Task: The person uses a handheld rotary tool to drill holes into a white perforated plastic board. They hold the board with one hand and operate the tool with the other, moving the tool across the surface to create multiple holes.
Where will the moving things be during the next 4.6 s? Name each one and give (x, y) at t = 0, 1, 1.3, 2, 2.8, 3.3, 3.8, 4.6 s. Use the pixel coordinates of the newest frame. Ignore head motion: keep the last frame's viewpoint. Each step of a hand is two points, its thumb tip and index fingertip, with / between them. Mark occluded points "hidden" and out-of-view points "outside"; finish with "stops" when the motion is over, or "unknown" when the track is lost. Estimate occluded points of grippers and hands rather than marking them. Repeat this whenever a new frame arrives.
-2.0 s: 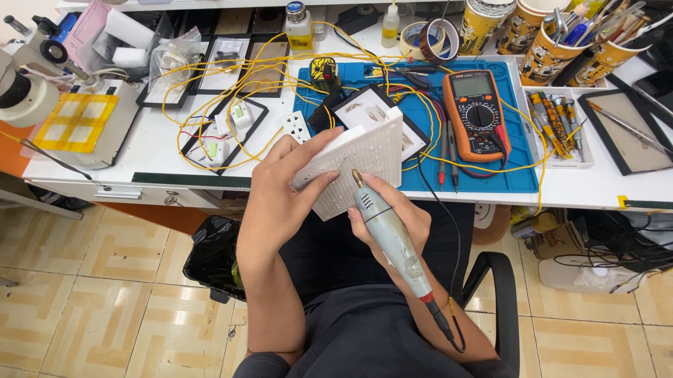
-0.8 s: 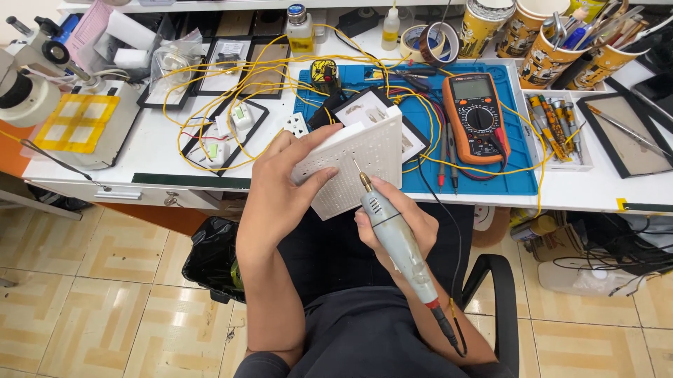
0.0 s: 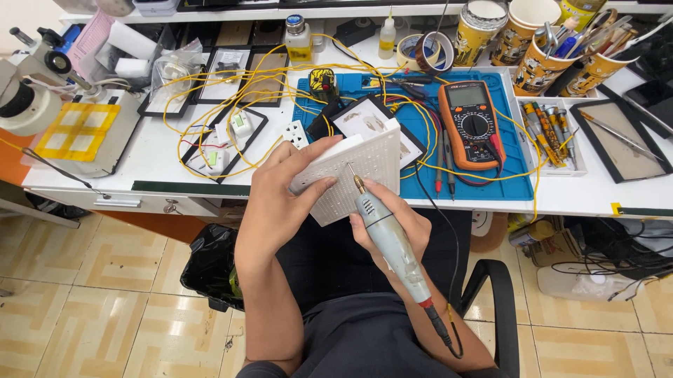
white perforated plastic board: (351, 172) (352, 173) (352, 172) (351, 172) (355, 173) (335, 194) (310, 192) (329, 208)
gray handheld rotary tool: (393, 245) (395, 247) (393, 245) (391, 244) (388, 243) (395, 259) (424, 301) (406, 277)
left hand: (331, 177)/(334, 135) (332, 177)/(335, 133) (331, 176)/(334, 132) (331, 177)/(334, 135) (335, 177)/(335, 134) (324, 184)/(286, 136) (287, 177)/(269, 165) (288, 191)/(273, 174)
right hand: (353, 208)/(367, 184) (356, 209)/(368, 183) (354, 207)/(367, 182) (353, 208)/(366, 183) (349, 209)/(365, 184) (351, 222)/(365, 197) (369, 268)/(383, 228) (357, 254)/(373, 216)

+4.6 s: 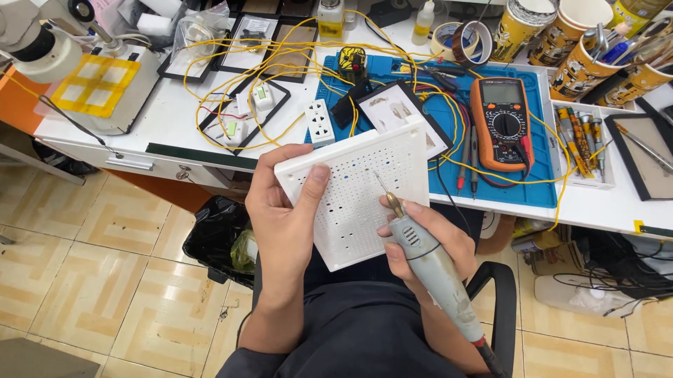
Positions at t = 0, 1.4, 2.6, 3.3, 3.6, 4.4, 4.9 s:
white perforated plastic board: (357, 193) (370, 174) (358, 166) (361, 185) (363, 187) (365, 177) (359, 177)
gray handheld rotary tool: (434, 273) (440, 275) (444, 279) (441, 260) (438, 265) stops
left hand: (318, 170)/(303, 151) (350, 194)/(334, 177) (337, 178)/(313, 161) (318, 163)/(304, 146) (320, 166)/(307, 149) (336, 184)/(315, 165) (336, 185)/(314, 169)
right hand: (385, 243)/(405, 206) (387, 238)/(409, 199) (388, 239)/(407, 204) (391, 228)/(410, 192) (384, 233)/(403, 199) (389, 230)/(409, 194) (387, 229)/(407, 193)

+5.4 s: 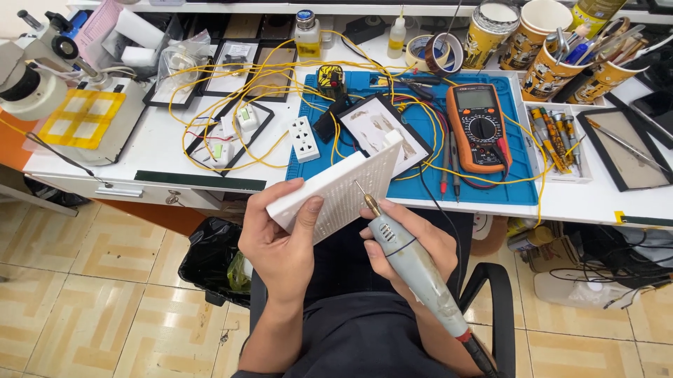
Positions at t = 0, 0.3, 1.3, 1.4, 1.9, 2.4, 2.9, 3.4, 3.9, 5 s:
white perforated plastic board: (339, 190) (340, 188) (341, 187) (341, 187) (340, 188) (342, 188) (342, 189) (344, 189) (344, 189) (347, 205)
left hand: (313, 200)/(291, 184) (317, 200)/(295, 185) (318, 198)/(296, 183) (316, 197)/(296, 182) (317, 198)/(296, 184) (316, 200)/(297, 184) (317, 199)/(296, 184) (318, 200)/(298, 185) (322, 195)/(301, 180) (302, 187)/(290, 172)

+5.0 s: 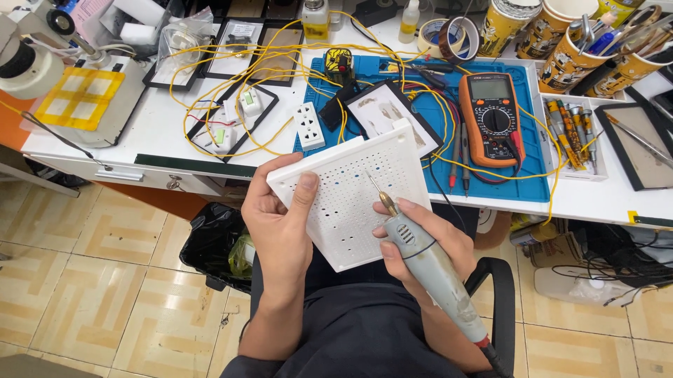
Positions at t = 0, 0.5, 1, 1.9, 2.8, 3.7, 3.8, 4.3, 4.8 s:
white perforated plastic board: (354, 196) (351, 188) (350, 191) (350, 193) (350, 190) (349, 191) (349, 191) (352, 194) (330, 176)
gray handheld rotary tool: (434, 273) (440, 275) (440, 276) (438, 272) (437, 272) (435, 272) (435, 272) (433, 271) (451, 286)
left hand: (308, 176)/(295, 160) (321, 191)/(301, 174) (323, 195)/(306, 179) (345, 197)/(336, 172) (347, 194)/(332, 169) (346, 196)/(331, 170) (344, 196)/(330, 171) (348, 196)/(333, 172) (323, 175)/(310, 157)
right hand: (378, 239)/(399, 201) (385, 236)/(405, 200) (383, 242)/(405, 202) (382, 237)/(400, 200) (382, 233)/(399, 198) (379, 233)/(397, 197) (380, 233)/(397, 199) (378, 234)/(398, 199) (393, 249)/(414, 212)

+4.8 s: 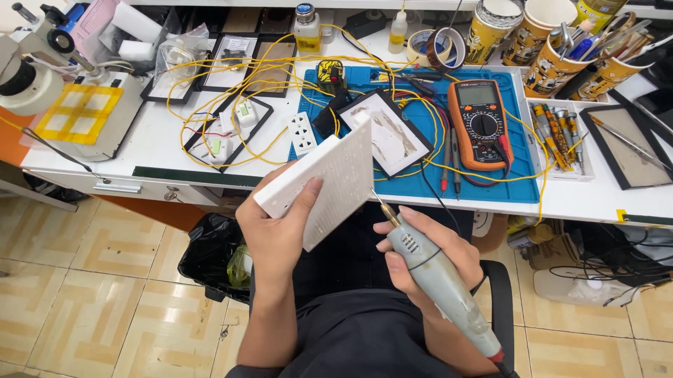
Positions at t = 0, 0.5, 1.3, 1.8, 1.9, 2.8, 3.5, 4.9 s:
white perforated plastic board: (323, 183) (341, 207) (345, 205) (342, 199) (342, 195) (336, 193) (314, 183) (334, 198)
gray handheld rotary tool: (442, 285) (432, 276) (434, 278) (439, 278) (437, 277) (427, 270) (440, 289) (432, 276)
left hand: (316, 181)/(302, 164) (320, 182)/(314, 172) (326, 188)/(319, 173) (331, 204)/(316, 182) (334, 206)/(321, 185) (329, 203)/(319, 183) (305, 180)/(290, 165) (325, 208)/(313, 188)
right hand: (385, 251)/(404, 214) (378, 244)/(395, 206) (377, 243)/(396, 207) (382, 245)/(398, 208) (382, 241)/(398, 204) (374, 235)/(390, 198) (383, 259)/(400, 217) (379, 242)/(396, 205)

